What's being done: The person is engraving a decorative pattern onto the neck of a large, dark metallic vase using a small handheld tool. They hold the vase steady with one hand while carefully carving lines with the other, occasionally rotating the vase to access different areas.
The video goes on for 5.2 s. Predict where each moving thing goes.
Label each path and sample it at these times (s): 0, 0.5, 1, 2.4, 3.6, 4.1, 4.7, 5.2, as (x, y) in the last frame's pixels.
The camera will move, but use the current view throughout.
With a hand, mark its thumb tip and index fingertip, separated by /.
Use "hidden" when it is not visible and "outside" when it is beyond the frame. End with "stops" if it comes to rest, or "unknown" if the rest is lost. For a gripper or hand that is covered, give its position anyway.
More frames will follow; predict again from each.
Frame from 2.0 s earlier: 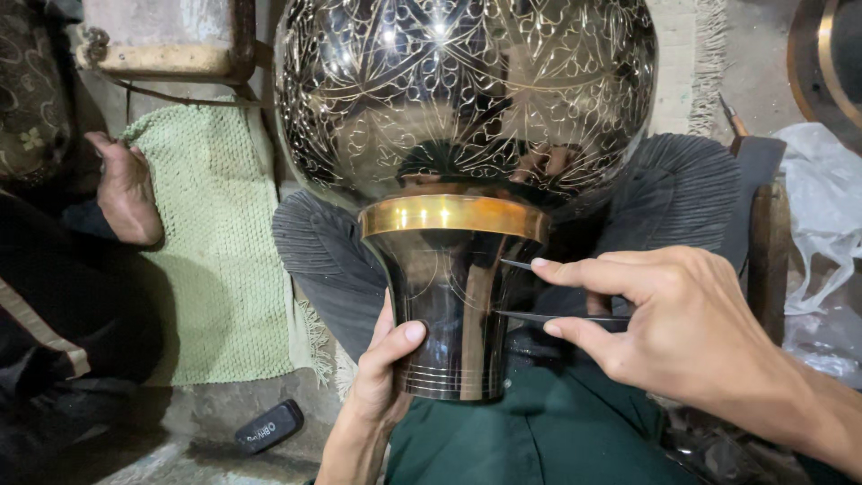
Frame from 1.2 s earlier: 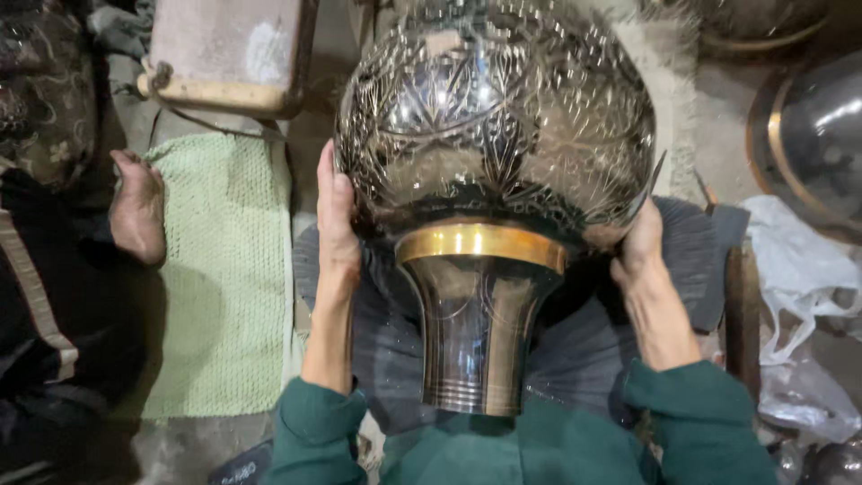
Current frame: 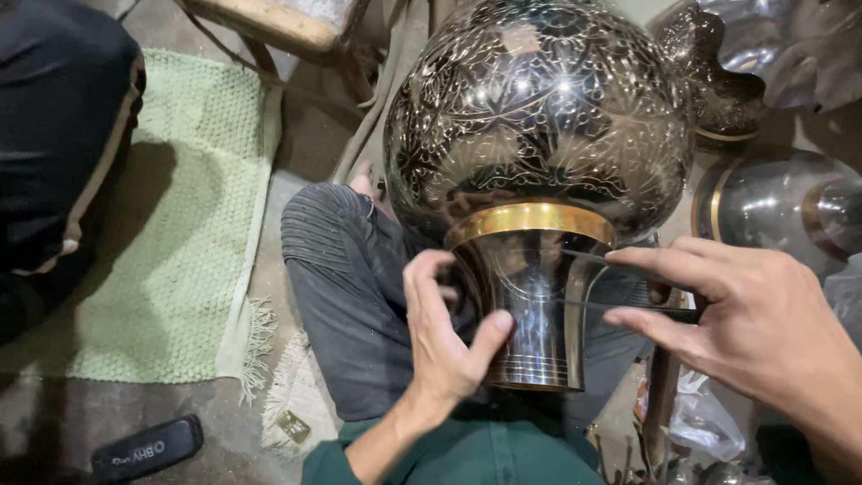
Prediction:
large dark engraved metal vase with gold band: (536, 167) (540, 162) (537, 159) (547, 171) (556, 171) (564, 171) (567, 171) (574, 169)
black steel divider compass: (646, 291) (655, 275) (655, 263) (659, 205) (677, 281) (675, 280) (664, 266) (663, 259)
left hand: (505, 316)/(441, 252) (514, 272)/(497, 245) (558, 241)/(582, 207) (584, 242)/(613, 196) (576, 254)/(635, 239) (576, 255)/(634, 236) (579, 253)/(619, 234) (581, 251)/(621, 232)
right hand: (616, 321)/(629, 259) (623, 314)/(614, 242) (627, 304)/(627, 245) (633, 241)/(648, 212) (617, 301)/(628, 287) (611, 298)/(619, 288) (613, 293)/(620, 281) (618, 284)/(624, 274)

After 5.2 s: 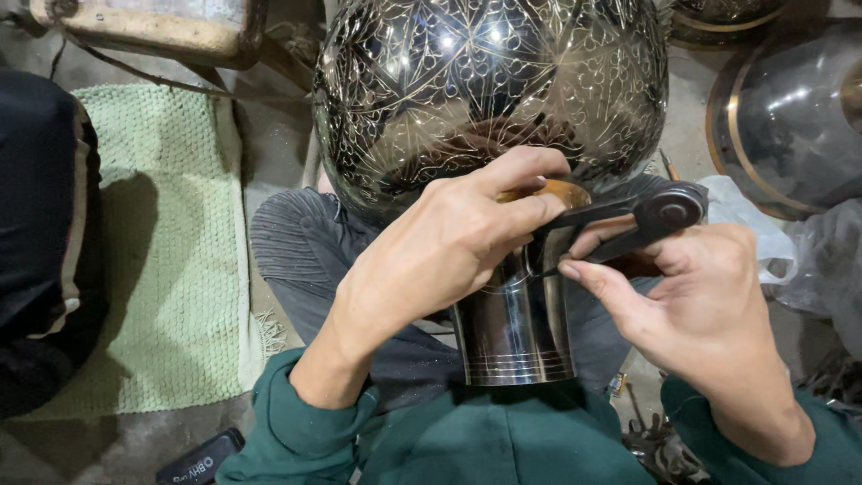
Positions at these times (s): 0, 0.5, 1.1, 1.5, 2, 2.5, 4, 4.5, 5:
large dark engraved metal vase with gold band: (494, 143) (493, 145) (497, 147) (505, 144) (511, 141) (514, 119) (493, 114) (499, 120) (499, 118)
black steel divider compass: (625, 224) (622, 211) (615, 205) (602, 197) (650, 252) (696, 236) (705, 273) (645, 280) (646, 276)
left hand: (524, 237)/(561, 208) (523, 235)/(552, 208) (521, 235)/(547, 205) (520, 240)/(552, 204) (554, 253)/(577, 237) (480, 190)/(462, 120) (514, 302)/(499, 262) (547, 313)/(559, 258) (551, 309)/(563, 251)
right hand: (578, 263)/(583, 249) (577, 257)/(587, 236) (580, 249)/(578, 221) (580, 239)/(578, 209) (660, 262)/(670, 184) (683, 263)/(680, 234) (648, 285)/(677, 217) (626, 293)/(645, 231) (623, 289)/(644, 229)

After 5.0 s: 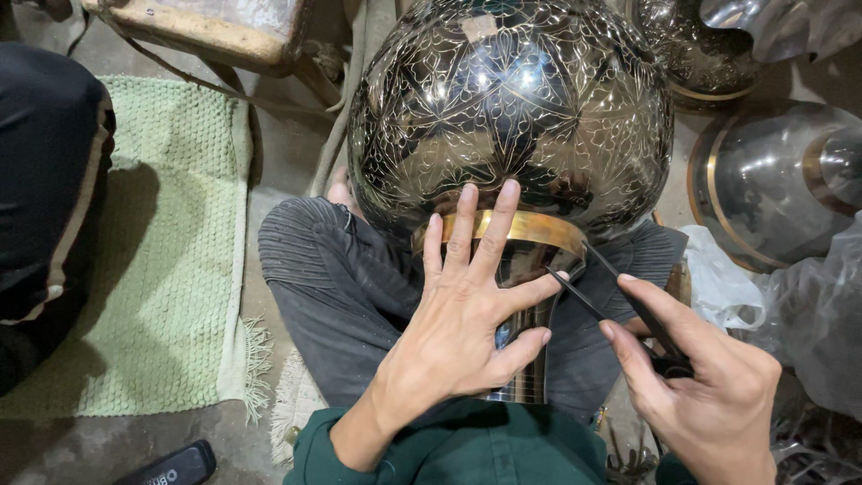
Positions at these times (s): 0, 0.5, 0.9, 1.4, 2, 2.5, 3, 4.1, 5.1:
large dark engraved metal vase with gold band: (512, 164) (513, 167) (508, 170) (510, 177) (501, 180) stops
black steel divider compass: (630, 319) (630, 322) (620, 321) (565, 294) (529, 288) (547, 301) (548, 291) (607, 326) (599, 319)
left hand: (544, 341)/(559, 289) (545, 340)/(562, 291) (545, 342)/(557, 291) (458, 333)/(466, 297) (460, 340)/(501, 335) (455, 343)/(504, 340) (455, 344)/(505, 337) (441, 345)/(500, 338) (467, 348)/(420, 268)
right hand: (609, 329)/(632, 277) (610, 329)/(631, 280) (608, 334)/(628, 280) (642, 373)/(564, 273) (528, 315)/(529, 286) (559, 338)/(542, 298) (568, 338)/(544, 289) (587, 352)/(572, 281) (572, 349)/(556, 271)

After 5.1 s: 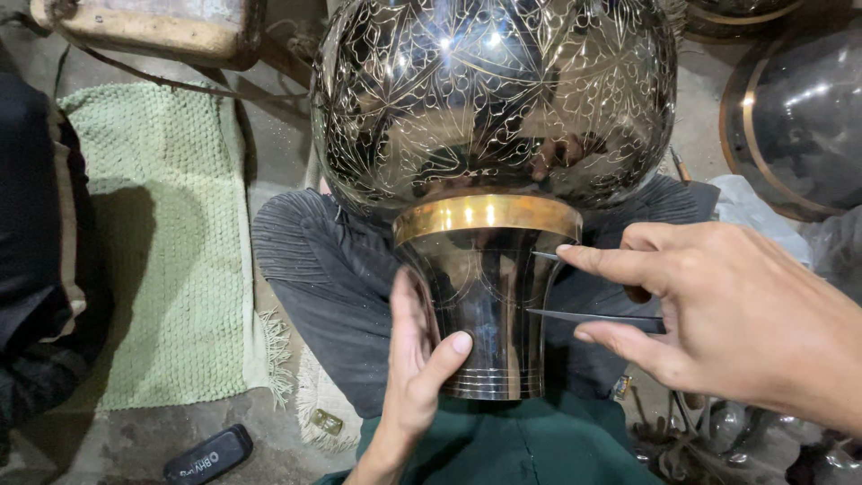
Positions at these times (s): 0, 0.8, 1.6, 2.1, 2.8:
left hand: (464, 339)/(416, 251) (542, 323)/(435, 201) stops
right hand: (581, 334)/(563, 246) (609, 346)/(591, 263) (602, 339)/(591, 262) (596, 337)/(588, 263) (595, 340)/(585, 256)

